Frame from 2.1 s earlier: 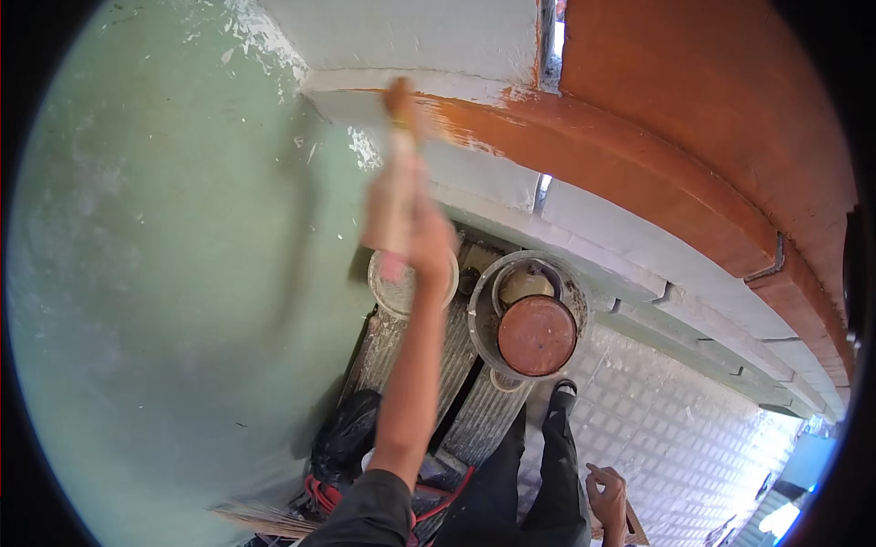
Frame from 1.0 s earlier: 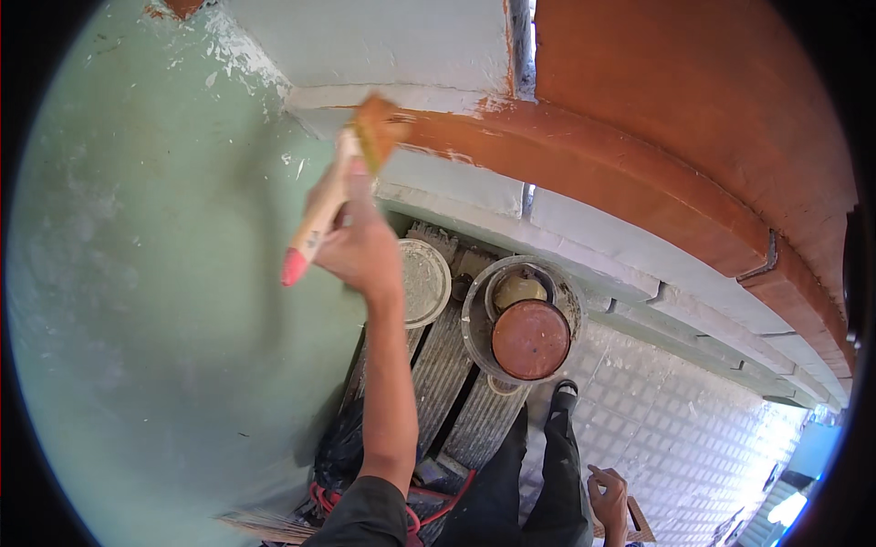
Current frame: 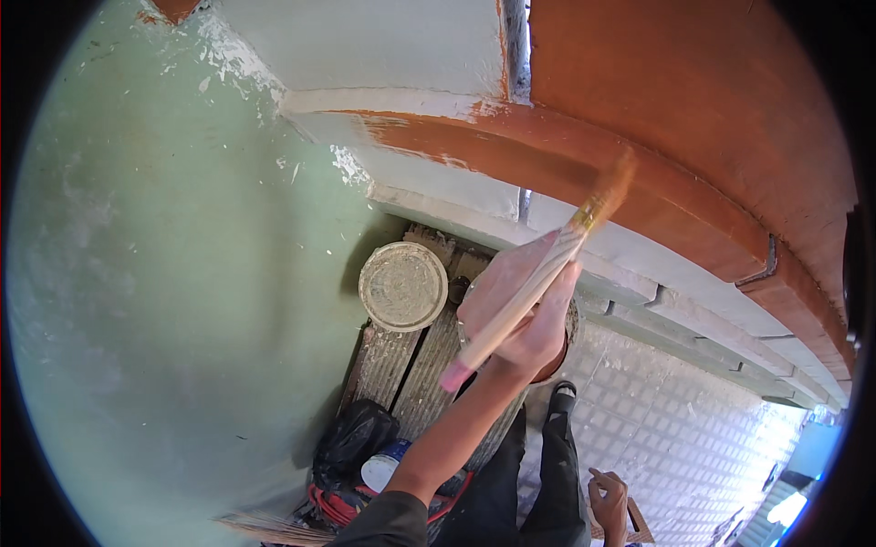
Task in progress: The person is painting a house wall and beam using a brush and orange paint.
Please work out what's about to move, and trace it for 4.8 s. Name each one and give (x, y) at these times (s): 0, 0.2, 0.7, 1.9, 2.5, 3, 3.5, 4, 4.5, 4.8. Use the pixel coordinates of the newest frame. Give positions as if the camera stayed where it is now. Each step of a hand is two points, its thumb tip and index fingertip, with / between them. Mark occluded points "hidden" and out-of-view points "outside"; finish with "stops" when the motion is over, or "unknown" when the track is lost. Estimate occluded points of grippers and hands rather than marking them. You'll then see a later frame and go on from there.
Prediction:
wooden paintbrush with pink tip: (547, 268) (456, 224) (352, 208) (535, 267) (601, 312) (414, 222) (356, 208) (456, 236) (570, 301) (321, 218)
left hand: (561, 267)/(542, 248) (464, 221)/(453, 212) (339, 200)/(328, 207) (508, 249)/(477, 265) (624, 315)/(608, 280) (424, 212)/(419, 220) (369, 201)/(370, 204) (473, 222)/(467, 223) (573, 301)/(576, 281) (344, 200)/(345, 205)

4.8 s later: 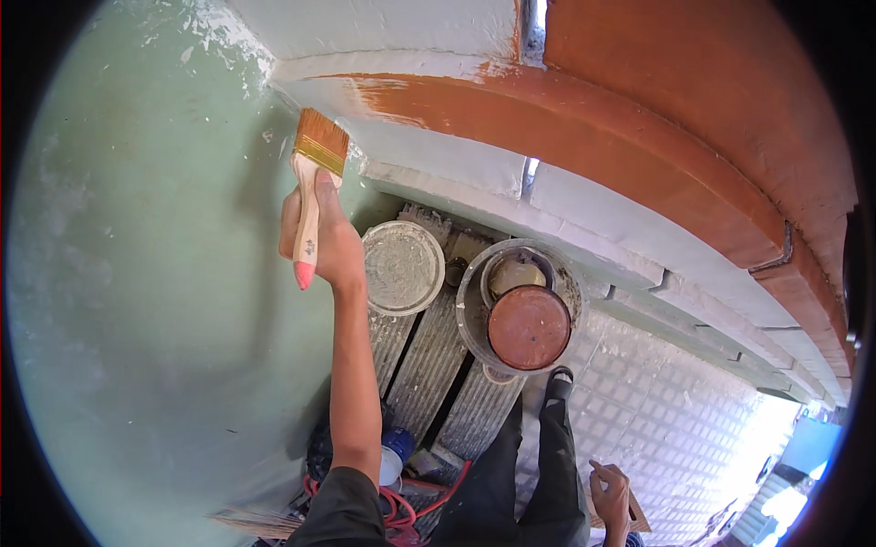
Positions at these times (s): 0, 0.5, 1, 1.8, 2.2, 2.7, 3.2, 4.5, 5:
wooden paintbrush with pink tip: (313, 191) (412, 191) (519, 237) (413, 208) (509, 230) (430, 176) (477, 199) (398, 167) (376, 170)
left hand: (338, 172)/(340, 178) (425, 178)/(419, 177) (525, 225)/(517, 219) (427, 194)/(426, 200) (518, 220)/(512, 212) (451, 167)/(443, 170) (485, 187)/(473, 179) (397, 147)/(381, 143) (377, 145)/(356, 151)
right hand: (595, 476)/(592, 464) (596, 471)/(592, 459) (593, 475)/(589, 462) (592, 336)/(584, 317) (568, 259)/(538, 238) stops

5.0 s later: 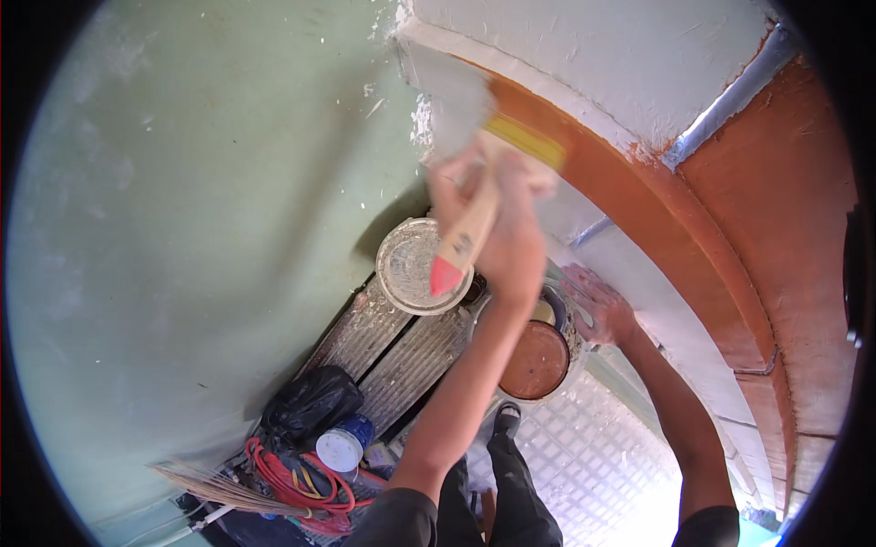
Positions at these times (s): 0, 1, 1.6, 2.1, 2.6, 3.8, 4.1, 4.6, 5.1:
wooden paintbrush with pink tip: (490, 183) (429, 159) (565, 260) (428, 162) (397, 158) (497, 210) (463, 177) (392, 153) (439, 165)
left hand: (504, 161)/(474, 154) (445, 139)/(417, 137) (568, 248)/(566, 222) (445, 151)/(434, 138) (425, 156)/(416, 142) (511, 209)/(510, 203) (479, 175)/(465, 164) (409, 144)/(398, 135) (458, 167)/(455, 162)

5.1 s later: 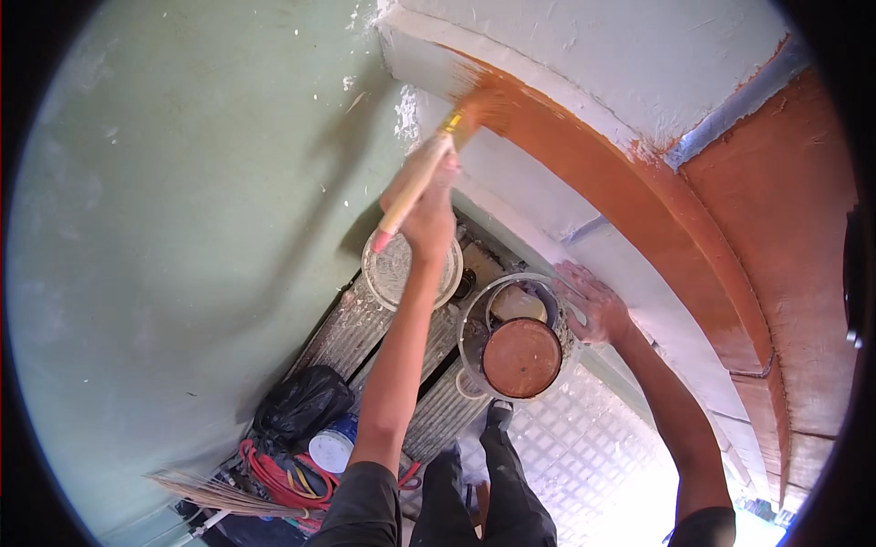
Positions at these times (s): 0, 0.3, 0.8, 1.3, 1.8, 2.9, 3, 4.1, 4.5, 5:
wooden paintbrush with pink tip: (431, 161) (408, 160) (398, 150) (523, 213) (491, 182) (450, 177) (473, 184) (406, 162) (437, 165) (503, 191)
left hand: (450, 163)/(447, 158) (414, 154)/(409, 149) (414, 143)/(413, 133) (547, 224)/(540, 203) (505, 172)/(485, 147) (425, 144)/(414, 154) (453, 161)/(443, 168) (427, 132)/(419, 150) (455, 138)/(439, 158) (502, 159)/(483, 168)

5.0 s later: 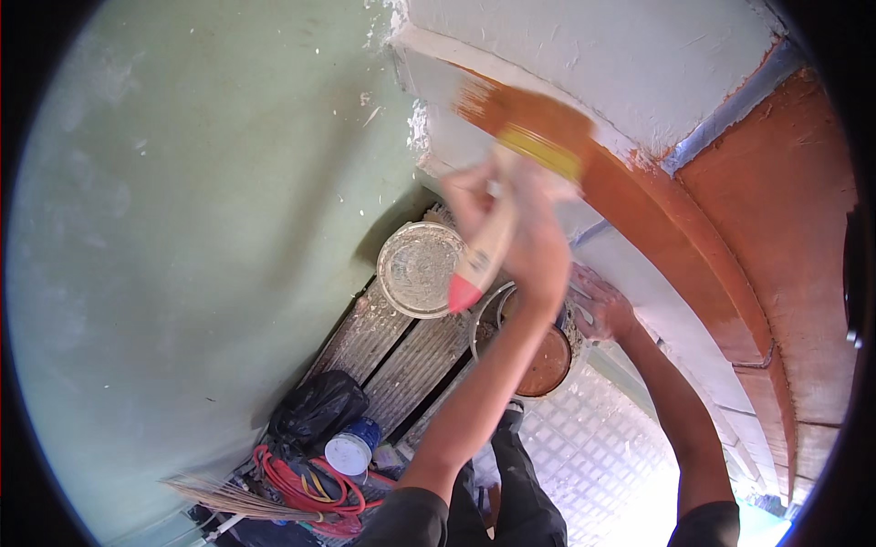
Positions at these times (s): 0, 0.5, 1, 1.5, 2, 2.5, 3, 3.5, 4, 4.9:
wooden paintbrush with pink tip: (519, 198) (551, 224) (573, 262) (407, 145) (516, 209) (561, 269) (542, 245) (480, 181) (376, 142) (406, 150)
left hand: (518, 169)/(500, 177) (552, 191)/(528, 193) (580, 227)/(555, 224) (448, 126)/(436, 126) (534, 189)/(525, 177) (573, 236)/(575, 226) (555, 212)/(538, 205) (504, 168)/(488, 161) (402, 126)/(385, 120) (434, 144)/(422, 136)

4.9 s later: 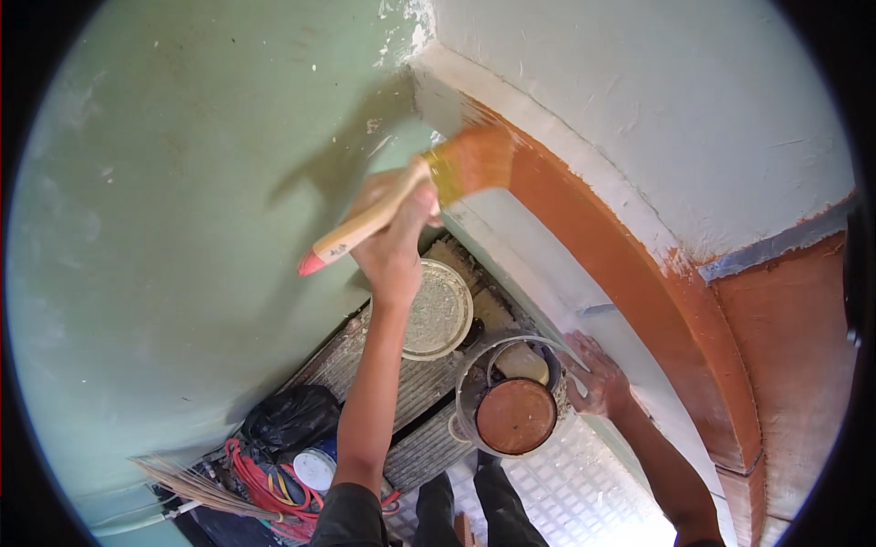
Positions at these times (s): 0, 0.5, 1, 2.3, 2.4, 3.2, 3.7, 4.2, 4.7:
wooden paintbrush with pink tip: (404, 196) (428, 243) (461, 269) (511, 279) (525, 301) (386, 204) (439, 214) (486, 238) (541, 294)
left hand: (436, 195)/(425, 180) (441, 231)/(424, 217) (462, 246)/(446, 235) (536, 258)/(516, 238) (555, 282)/(546, 263) (404, 179)/(388, 175) (461, 200)/(411, 178) (483, 214)/(451, 170) (534, 253)/(503, 202)

